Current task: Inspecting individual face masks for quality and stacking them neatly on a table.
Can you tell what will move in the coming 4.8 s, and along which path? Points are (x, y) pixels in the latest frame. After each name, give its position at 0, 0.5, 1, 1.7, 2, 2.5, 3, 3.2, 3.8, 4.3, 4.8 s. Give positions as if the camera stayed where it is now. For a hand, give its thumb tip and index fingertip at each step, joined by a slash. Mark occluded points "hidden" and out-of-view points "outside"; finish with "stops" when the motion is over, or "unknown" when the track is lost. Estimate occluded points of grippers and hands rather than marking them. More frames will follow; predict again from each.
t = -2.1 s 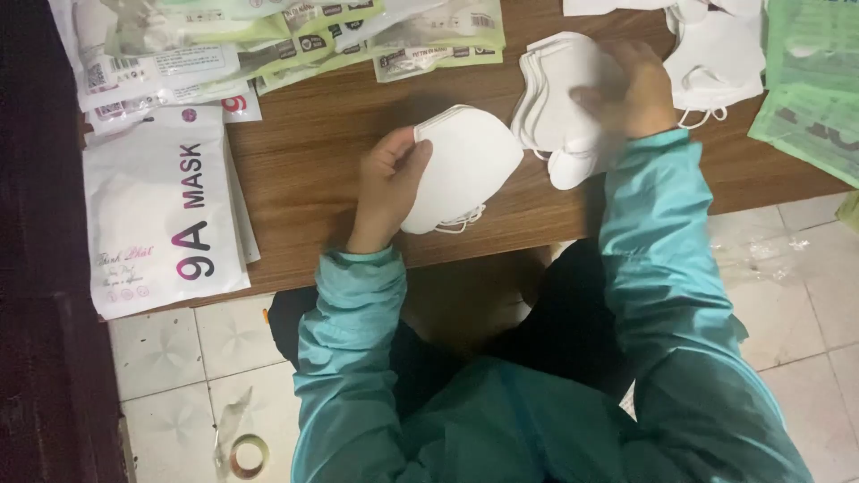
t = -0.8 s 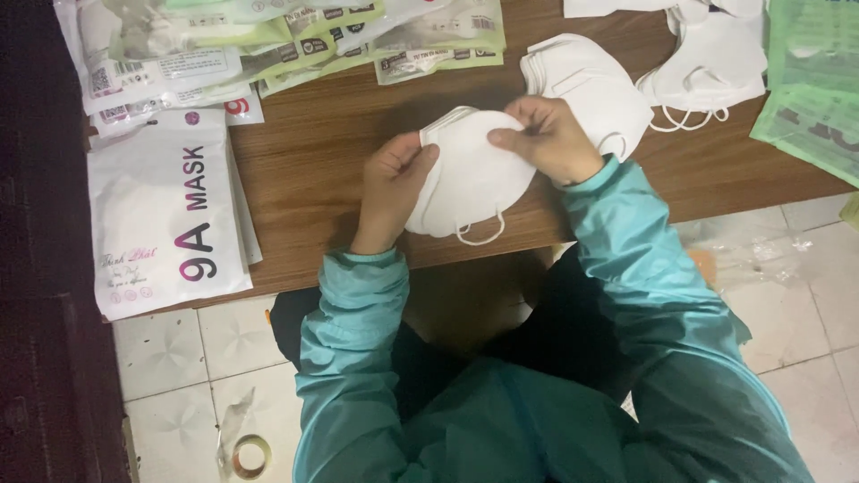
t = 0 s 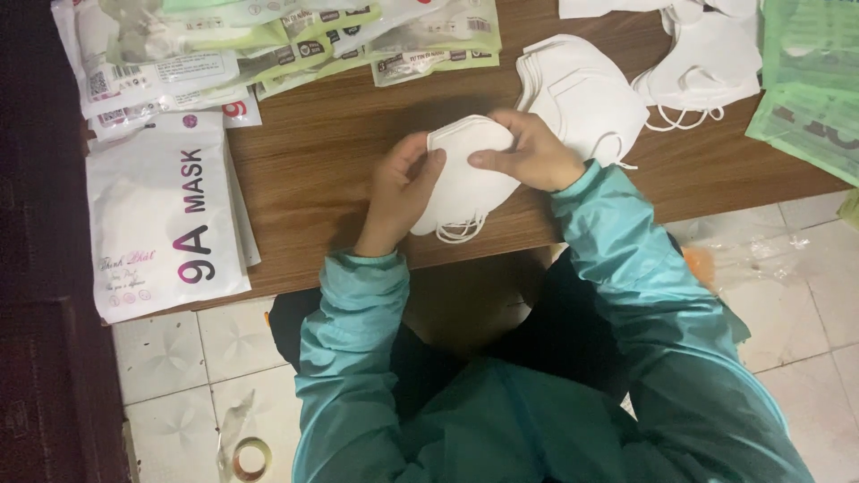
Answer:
white folded face mask: (597, 114) (597, 114) (581, 128) (584, 136) (545, 176) (483, 188) (473, 178) (472, 178) (467, 172) hidden hidden
white folded face mask: hidden hidden hidden hidden hidden (595, 108) (580, 124) (581, 123) (549, 191) (483, 181) (478, 183)
left hand: (440, 152)/(446, 137) (443, 169)/(459, 149) (437, 163)/(452, 142) (442, 158)/(449, 143) (445, 152)/(447, 143) (463, 163)/(467, 169) (448, 158)/(451, 158) (446, 159)/(449, 157) (442, 153)/(447, 153) (449, 150)/(455, 155) (455, 156)/(460, 161)
right hand: (464, 158)/(469, 141) (504, 124)/(498, 104) (581, 107)/(592, 57) (585, 109)/(601, 90) (556, 162)/(561, 128) (472, 165)/(481, 150) (573, 107)/(589, 56) (577, 105)/(590, 67) (549, 144)/(554, 134) (484, 147)/(494, 140) (477, 147)/(488, 140)

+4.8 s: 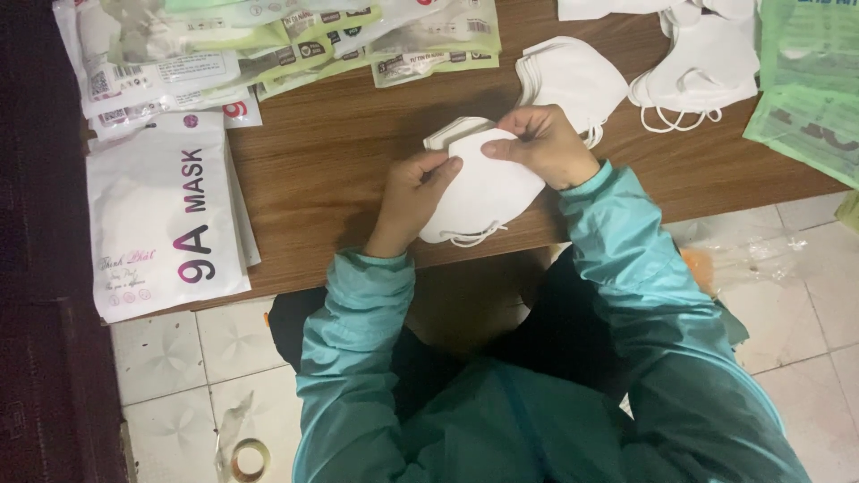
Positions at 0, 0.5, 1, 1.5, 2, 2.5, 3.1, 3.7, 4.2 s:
white folded face mask: (481, 185) (467, 176) (468, 182) (455, 178) hidden hidden hidden hidden hidden
white folded face mask: (577, 83) (577, 83) (563, 97) (612, 105) (516, 173) (505, 185) (490, 171) (484, 170) (468, 176)
white folded face mask: hidden hidden hidden hidden (608, 88) (608, 88) (608, 88) (595, 89) (554, 156)
left hand: (458, 158)/(463, 163) (438, 154)/(446, 156) (440, 158)/(444, 157) (424, 150)/(427, 145) (447, 161)/(451, 152) (452, 160)/(455, 161) (429, 153)/(435, 147) (426, 150)/(433, 146) (433, 154)/(436, 140)
right hand: (480, 149)/(491, 142) (563, 76)/(579, 49) (565, 98)/(591, 57) (608, 79)/(624, 57) (501, 139)/(503, 129) (480, 152)/(486, 145) (557, 99)/(578, 46) (608, 53)/(613, 51) (536, 103)/(543, 96)

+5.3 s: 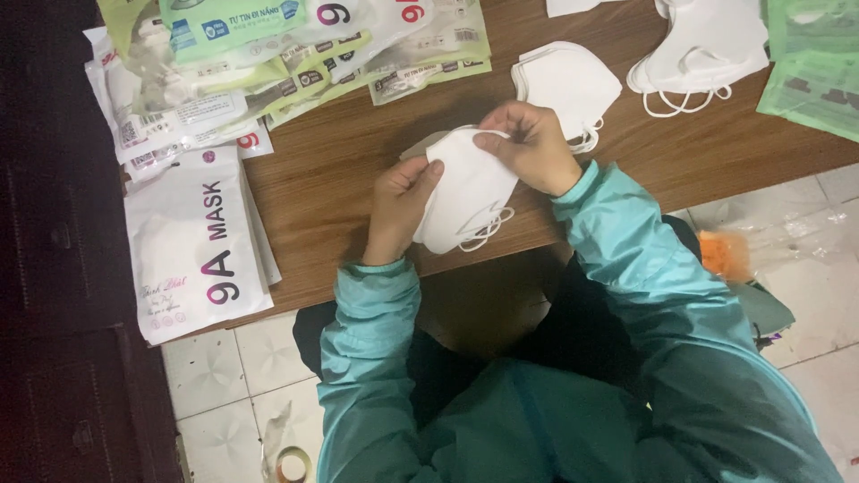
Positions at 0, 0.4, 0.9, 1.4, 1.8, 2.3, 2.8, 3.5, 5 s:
white folded face mask: (467, 188) (465, 188) (448, 175) (448, 175) (446, 175) (428, 181) hidden hidden hidden
white folded face mask: (570, 86) (570, 86) (570, 86) (570, 86) (540, 93) (465, 154) (440, 187) (445, 180) hidden
white folded face mask: hidden hidden hidden hidden hidden hidden (567, 89) (542, 102) (478, 186)
left hand: (438, 159)/(446, 162) (440, 159)/(446, 164) (413, 156)/(415, 148) (417, 157)/(421, 143) (416, 156)/(424, 147) (421, 159)/(422, 146) (436, 156)/(437, 152) (421, 159)/(423, 151) (431, 159)/(437, 155)
right hand: (475, 137)/(478, 130) (471, 147)/(467, 133) (558, 63)/(572, 35) (555, 92)/(581, 55) (570, 74)/(597, 56) (523, 111)/(523, 99) (466, 148)/(476, 142) (545, 97)/(568, 49) (480, 147)/(489, 136)

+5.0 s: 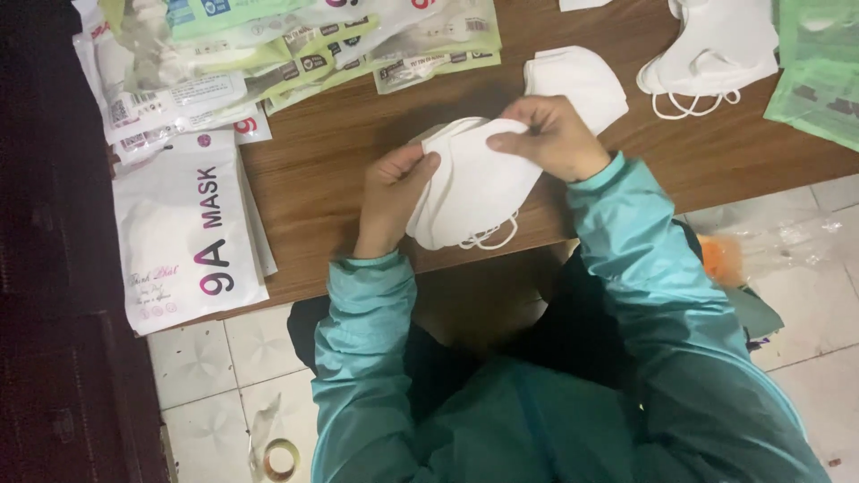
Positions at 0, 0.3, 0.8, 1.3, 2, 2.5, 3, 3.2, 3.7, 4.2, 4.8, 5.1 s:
white folded face mask: (483, 181) (474, 189) (463, 179) (460, 179) (448, 179) hidden hidden hidden hidden hidden hidden hidden
white folded face mask: (580, 85) (580, 85) (580, 85) (551, 97) (533, 165) (485, 185) (474, 181) (468, 180) (464, 180) (463, 183) hidden hidden
white folded face mask: hidden hidden hidden hidden hidden (572, 90) (572, 90) (572, 90) (572, 90) (562, 101) (511, 169) (480, 183)
left hand: (436, 152)/(441, 148) (447, 157)/(451, 154) (425, 154)/(428, 145) (425, 152)/(426, 147) (426, 154)/(428, 146) (447, 158)/(448, 155) (433, 155)/(434, 147) (428, 153)/(431, 144) (428, 153)/(415, 124) (427, 163)/(440, 151) stops
right hand: (485, 141)/(495, 131) (474, 150)/(482, 141) (572, 80)/(568, 48) (558, 94)/(582, 60) (527, 123)/(521, 108) (481, 146)/(483, 140) (541, 80)/(548, 70) (549, 97)/(574, 49) (548, 99)/(570, 59) (570, 84)/(577, 60) (493, 126)/(502, 112) (474, 139)/(480, 129)

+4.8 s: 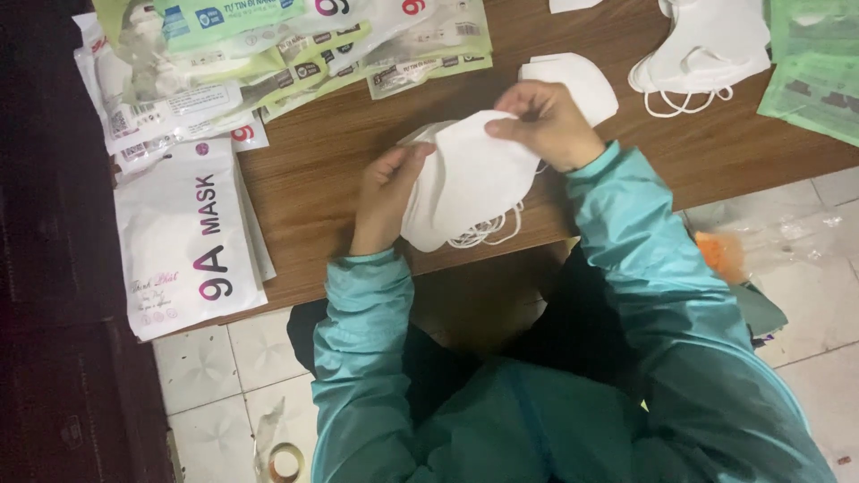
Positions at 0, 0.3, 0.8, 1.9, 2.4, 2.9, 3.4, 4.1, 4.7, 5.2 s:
white folded face mask: (481, 172) (461, 186) (444, 175) hidden hidden hidden hidden hidden hidden hidden
white folded face mask: (574, 83) (574, 83) (538, 105) (443, 123) (436, 101) (416, 107) hidden hidden hidden hidden
white folded face mask: hidden hidden hidden (537, 105) (534, 111) (539, 103) (475, 160) (418, 117) (438, 147) (435, 142)
white folded face mask: hidden hidden hidden hidden hidden hidden (574, 86) (574, 86) (541, 112) (529, 142)
left hand: (425, 149)/(434, 154) (430, 151)/(434, 155) (420, 143)/(422, 142) (397, 111)/(403, 107) (400, 84)/(406, 79) (389, 109)/(391, 102) (432, 126)/(441, 123) (386, 115)/(389, 101) (394, 114)/(400, 112) (402, 116)/(407, 110)
right hand: (486, 128)/(495, 115) (469, 142)/(474, 132) (541, 92)/(566, 39) (537, 95)/(552, 42) (541, 92)/(556, 62) (550, 79)/(565, 46) (469, 141)/(480, 119) (530, 90)/(540, 70) (559, 82)/(562, 69) (546, 86)/(552, 69)

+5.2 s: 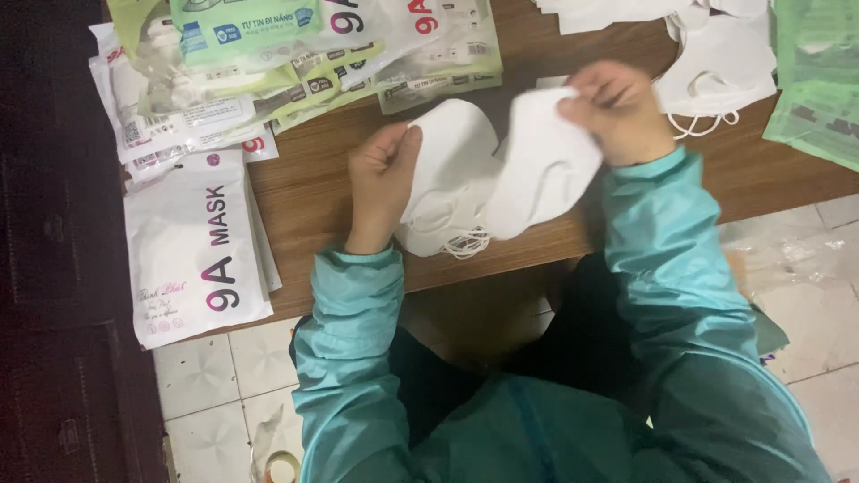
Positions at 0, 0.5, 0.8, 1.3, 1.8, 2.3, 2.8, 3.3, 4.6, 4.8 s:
white folded face mask: (544, 164) (488, 174) (484, 180) (439, 150) (456, 164) (447, 161) hidden hidden hidden hidden
white folded face mask: hidden (578, 113) (578, 113) (578, 113) (555, 127) hidden (477, 183) (480, 187) (445, 163) (447, 173)
white folded face mask: hidden hidden hidden hidden hidden hidden (585, 108) (585, 108) (568, 117) (528, 149)
left hand: (415, 133)/(421, 126) (446, 147)/(449, 136) (450, 146)/(455, 141) (397, 126)/(399, 119) (415, 132)/(418, 129) (419, 135)/(421, 124) (439, 142)/(444, 136) (447, 145)/(452, 138) (413, 131)/(415, 124) (433, 143)/(431, 128)
right hand: (560, 106)/(566, 90) (501, 132)/(508, 126) (492, 136)/(496, 128) (560, 93)/(582, 68) (570, 111)/(575, 92) (578, 91)/(586, 69) (490, 140)/(498, 135) (482, 145)/(488, 139) (604, 81)/(620, 63) (535, 122)/(543, 110)

